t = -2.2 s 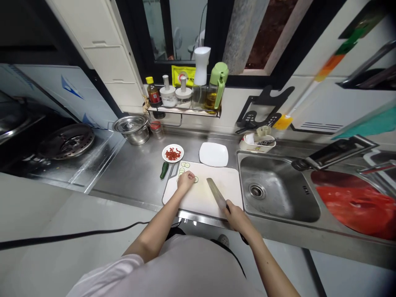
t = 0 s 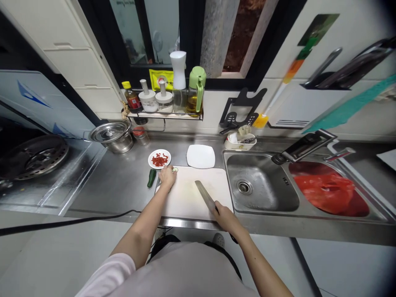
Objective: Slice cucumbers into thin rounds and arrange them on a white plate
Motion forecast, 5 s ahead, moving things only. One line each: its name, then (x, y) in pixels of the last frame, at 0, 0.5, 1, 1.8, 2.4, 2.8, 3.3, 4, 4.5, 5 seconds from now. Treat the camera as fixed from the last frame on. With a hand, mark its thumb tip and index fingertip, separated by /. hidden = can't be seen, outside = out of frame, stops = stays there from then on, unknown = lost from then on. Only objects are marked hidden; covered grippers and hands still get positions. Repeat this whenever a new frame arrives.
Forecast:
kitchen knife with black handle: (207, 199) (207, 198) (209, 199) (201, 201) (200, 201) (200, 203) (200, 204) (198, 203) stops
thin cucumber slice: hidden (177, 169) (185, 184) stops
left hand: (175, 171)/(173, 168) (176, 170)/(176, 169) (184, 181)/(188, 182) (185, 187)/(186, 183) (187, 188)/(185, 185) stops
right hand: (214, 208)/(214, 210) (214, 208)/(214, 209) (214, 208)/(215, 209) (209, 213)/(209, 212) (207, 212)/(207, 213) (207, 214)/(207, 213) (208, 217)/(206, 215) (207, 216)/(205, 211) stops

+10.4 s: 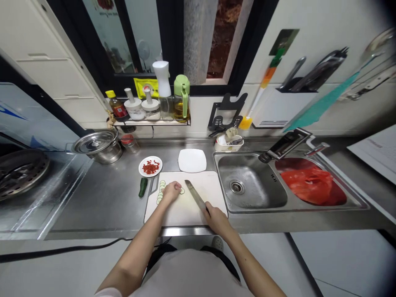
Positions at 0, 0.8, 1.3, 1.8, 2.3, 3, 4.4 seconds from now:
kitchen knife with black handle: (197, 199) (194, 205) stops
right hand: (204, 209)/(205, 209) (202, 215)/(203, 215) (202, 217)/(201, 214) (203, 219)/(201, 217) (205, 220)/(203, 218) (201, 216)/(199, 214) (204, 222)/(202, 219)

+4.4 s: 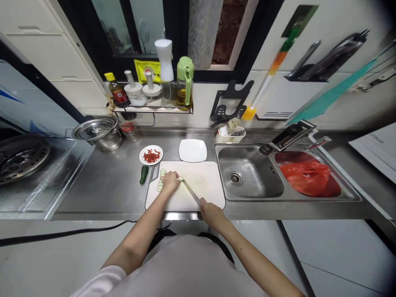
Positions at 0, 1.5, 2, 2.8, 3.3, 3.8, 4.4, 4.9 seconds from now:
kitchen knife with black handle: (194, 194) (193, 194) (194, 194) (195, 196) (193, 196) (188, 194) (189, 192) (204, 182)
thin cucumber slice: (181, 179) (181, 179) (181, 180) (181, 180) (165, 181) (160, 187) stops
left hand: (179, 180)/(178, 178) (177, 179)/(179, 177) (177, 180)/(179, 177) (178, 180)/(179, 177) (165, 183)/(164, 179) (161, 188)/(159, 186) (157, 189)/(157, 188) (158, 189)/(157, 190)
right hand: (203, 208)/(202, 205) (199, 204)/(198, 202) (200, 204)/(200, 203) (200, 203)/(200, 203) (202, 202)/(203, 203) (200, 202)/(201, 202) (201, 201)/(202, 201) (211, 190)/(213, 191)

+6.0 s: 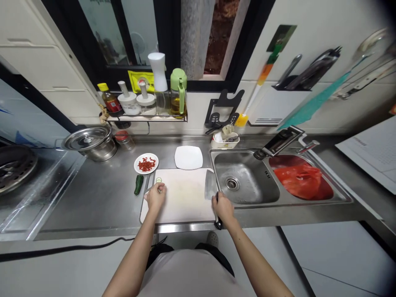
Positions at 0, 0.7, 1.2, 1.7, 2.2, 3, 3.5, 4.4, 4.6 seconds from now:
square white plate: (189, 158) (189, 158) (190, 158) (188, 164) (185, 188) (183, 194) stops
left hand: (164, 187)/(164, 185) (176, 166)/(175, 162) (176, 165)/(177, 163) (173, 174)/(173, 171) (168, 200)/(168, 196) (166, 205)/(166, 200) (163, 203)/(161, 198) (154, 202)/(153, 202) (157, 198)/(155, 199)
right hand: (215, 196)/(218, 195) (207, 160)/(208, 159) (204, 161)/(203, 160) (204, 167)/(204, 166) (203, 190)/(203, 190) (201, 196)/(201, 195) (201, 195)/(202, 191) stops

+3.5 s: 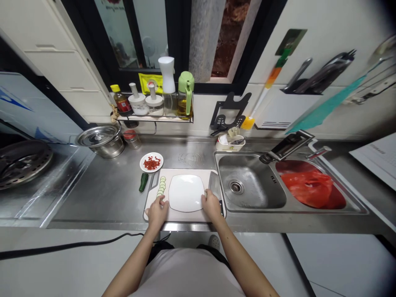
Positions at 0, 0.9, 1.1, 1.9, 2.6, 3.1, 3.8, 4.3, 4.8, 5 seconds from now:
thin cucumber slice: (159, 199) (159, 199) (160, 198) (178, 192) (180, 188) (181, 187) (184, 188) (186, 183) (185, 178) (186, 176)
left hand: (166, 202)/(164, 197) (158, 200)/(156, 200) (160, 196)/(158, 197) (178, 192)/(173, 191) (182, 189)/(179, 194) (183, 189)/(180, 192) (185, 190)/(182, 192) (184, 185)/(184, 186) (184, 179)/(184, 180) (184, 179)/(183, 180)
right hand: (204, 195)/(205, 192) (207, 197)/(206, 193) (205, 195)/(204, 192) (181, 190)/(179, 192) (185, 190)/(181, 190) (185, 190)/(184, 192) (186, 190)/(186, 193) (189, 185)/(188, 187) (188, 179)/(188, 180) (189, 179)/(189, 179)

